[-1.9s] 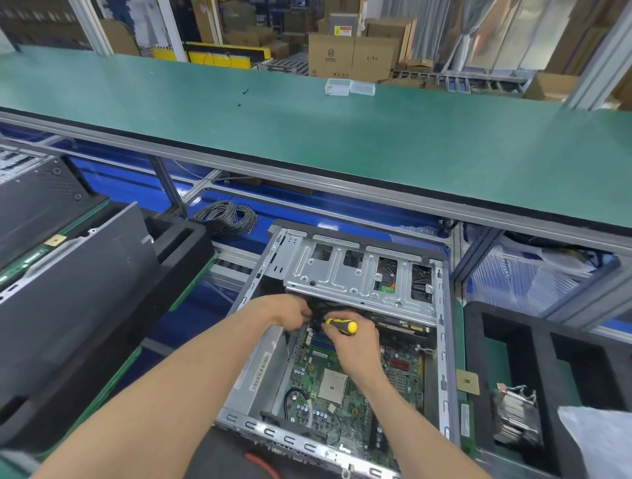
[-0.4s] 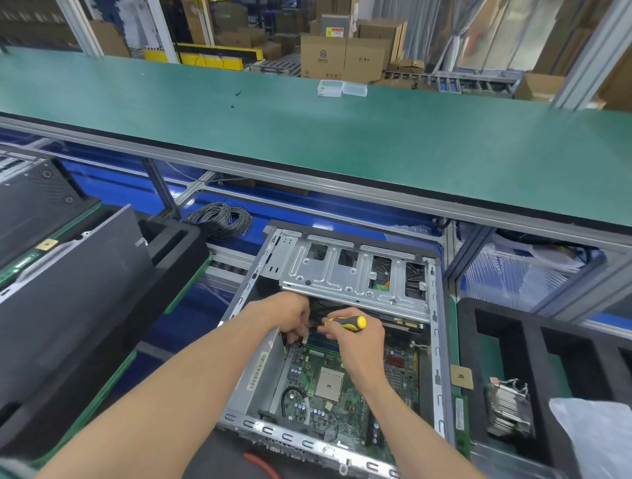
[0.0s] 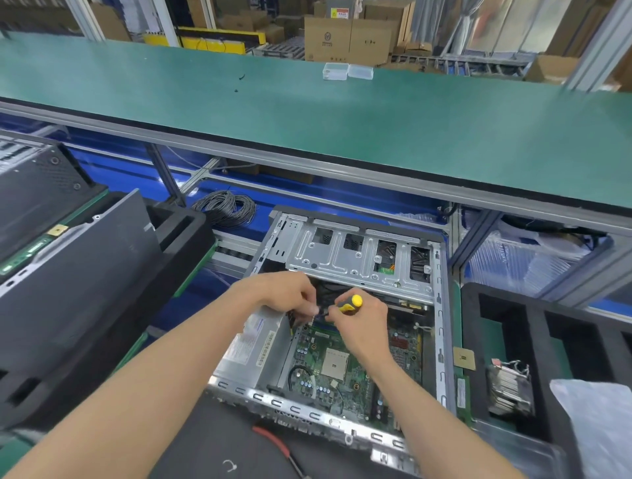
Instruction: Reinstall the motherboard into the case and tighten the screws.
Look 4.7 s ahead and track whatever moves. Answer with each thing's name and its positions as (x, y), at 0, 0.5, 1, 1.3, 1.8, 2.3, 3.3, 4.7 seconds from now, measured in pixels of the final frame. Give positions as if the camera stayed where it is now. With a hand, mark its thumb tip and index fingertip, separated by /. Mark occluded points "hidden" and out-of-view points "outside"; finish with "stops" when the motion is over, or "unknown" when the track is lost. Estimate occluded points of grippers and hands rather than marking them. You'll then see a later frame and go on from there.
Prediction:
yellow and black screwdriver: (346, 308) (339, 308) (309, 304) (309, 300) (308, 303) (307, 298) (306, 299) (304, 292)
left hand: (316, 307)/(310, 314) (284, 262)/(268, 276) (322, 291)/(324, 282) (319, 290)/(318, 281) (314, 288)/(311, 287) (312, 288)/(316, 284) (312, 287)/(313, 280) (319, 280)/(300, 289)
right hand: (331, 309)/(336, 308) (321, 307)/(330, 311) (298, 304)/(301, 286) (300, 303)/(301, 291) (296, 305)/(305, 299) (299, 303)/(306, 298) (297, 301)/(304, 300) (296, 300)/(298, 298)

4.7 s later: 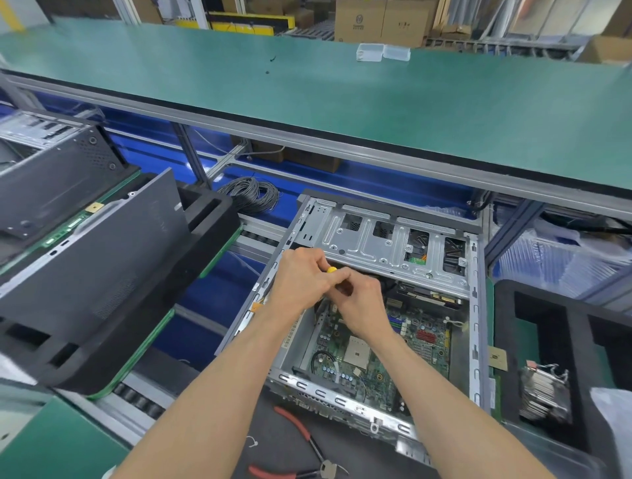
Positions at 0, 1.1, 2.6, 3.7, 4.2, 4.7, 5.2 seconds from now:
left hand: (349, 265)/(328, 274) (343, 270)/(339, 259) (347, 271)/(336, 272) (352, 274)/(328, 275) (347, 275)/(327, 275) (354, 275)/(331, 274) (349, 274)/(325, 275)
right hand: (323, 285)/(326, 283) (330, 287)/(331, 289) (330, 292)/(327, 285) (324, 292)/(335, 290) (327, 293)/(334, 289) (322, 294)/(330, 289) (326, 306)/(334, 293)

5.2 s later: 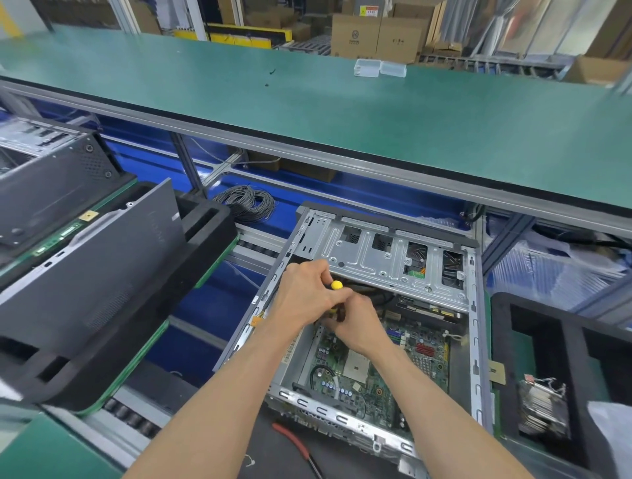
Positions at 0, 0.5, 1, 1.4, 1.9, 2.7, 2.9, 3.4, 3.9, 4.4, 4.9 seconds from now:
yellow and black screwdriver: (336, 289) (332, 284) (326, 275) (313, 249) (331, 237) (403, 272) (420, 291) (423, 333) hidden hidden hidden
left hand: (349, 288)/(326, 288) (341, 275)/(320, 289) (331, 267)/(315, 290) (289, 241)/(285, 258) (321, 248)/(336, 268) (342, 271)/(374, 286) (344, 281)/(341, 306) (361, 344)/(381, 330) (349, 341)/(377, 328) (350, 345)/(379, 328) (357, 347)/(380, 329)
right hand: (326, 319)/(333, 306) (330, 322)/(335, 313) (345, 323)/(331, 313) (347, 311)/(342, 316) (332, 294)/(327, 292) (410, 281)/(393, 264) (432, 298)/(422, 277) (423, 330)/(423, 326) (422, 328)/(426, 329) (411, 328)/(434, 339) (414, 327)/(423, 336)

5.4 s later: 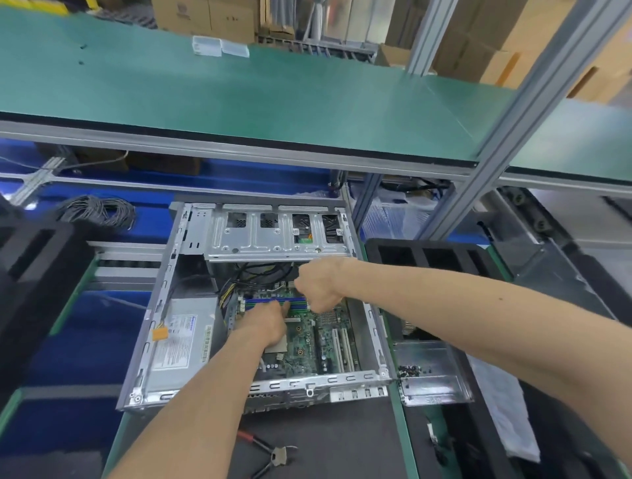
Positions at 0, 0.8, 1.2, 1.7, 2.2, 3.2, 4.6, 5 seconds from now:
yellow and black screwdriver: hidden (311, 298) (314, 297) (318, 296) hidden hidden (322, 288) (326, 282)
left hand: (272, 318)/(284, 300) (273, 316)/(279, 306) (272, 315)/(282, 301) (275, 313)/(281, 304) (276, 313)/(278, 307) (274, 314)/(280, 305) (274, 315)/(281, 304) (301, 326)/(289, 306)
right hand: (318, 295)/(326, 293) (318, 289)/(312, 295) (315, 290)/(313, 289) (320, 300)/(313, 288) (307, 289)/(314, 279) (313, 286)/(317, 284) (328, 291)/(320, 288) (322, 278)/(324, 274)

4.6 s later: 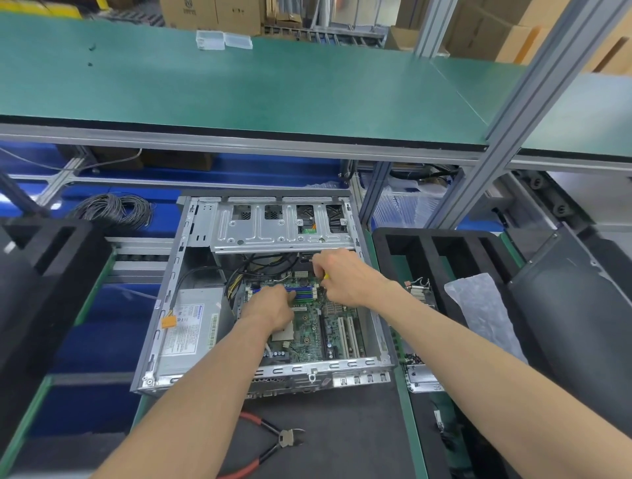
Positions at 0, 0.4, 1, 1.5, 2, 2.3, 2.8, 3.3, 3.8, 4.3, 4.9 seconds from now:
yellow and black screwdriver: (325, 278) (328, 271) (340, 262) (343, 270) (343, 271) hidden hidden hidden hidden (342, 271) (348, 269)
left hand: (281, 304)/(287, 294) (307, 314)/(295, 295) (285, 294)/(286, 297) (295, 295)/(288, 304) (297, 298)/(285, 303) (296, 299)/(285, 303) (296, 301)/(285, 304) (314, 297)/(319, 291) (333, 290)/(343, 293) (346, 285)/(354, 278) (353, 284)/(354, 281)
right hand: (331, 280)/(323, 277) (325, 267)/(326, 263) (336, 262)/(338, 258) (336, 273)/(343, 269) (338, 272)/(345, 272) (341, 270)/(346, 273) (345, 276)/(345, 278) (343, 275)/(338, 280) (348, 281)/(336, 270) (341, 271)/(339, 263) (344, 267)/(341, 262)

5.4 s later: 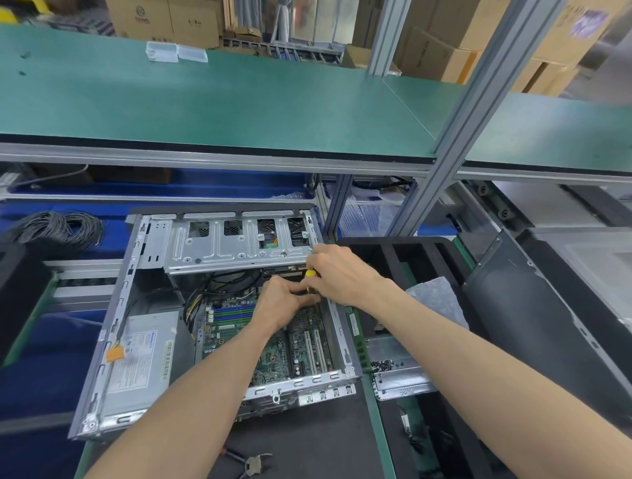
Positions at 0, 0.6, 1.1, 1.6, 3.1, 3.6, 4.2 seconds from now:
yellow and black screwdriver: (310, 276) (309, 286) (307, 286) (309, 285) hidden (310, 290) (312, 292)
left hand: (321, 294)/(322, 288) (322, 297)/(321, 296) (318, 300)/(309, 310) (323, 298)/(316, 303) (309, 305)/(301, 314) (312, 315)/(311, 313) (314, 311)/(307, 299)
right hand: (305, 273)/(314, 271) (310, 281)/(309, 279) (303, 283)/(304, 278) (306, 275)/(317, 276) (302, 288)/(303, 279) (316, 276)/(310, 275) (313, 275)/(306, 268)

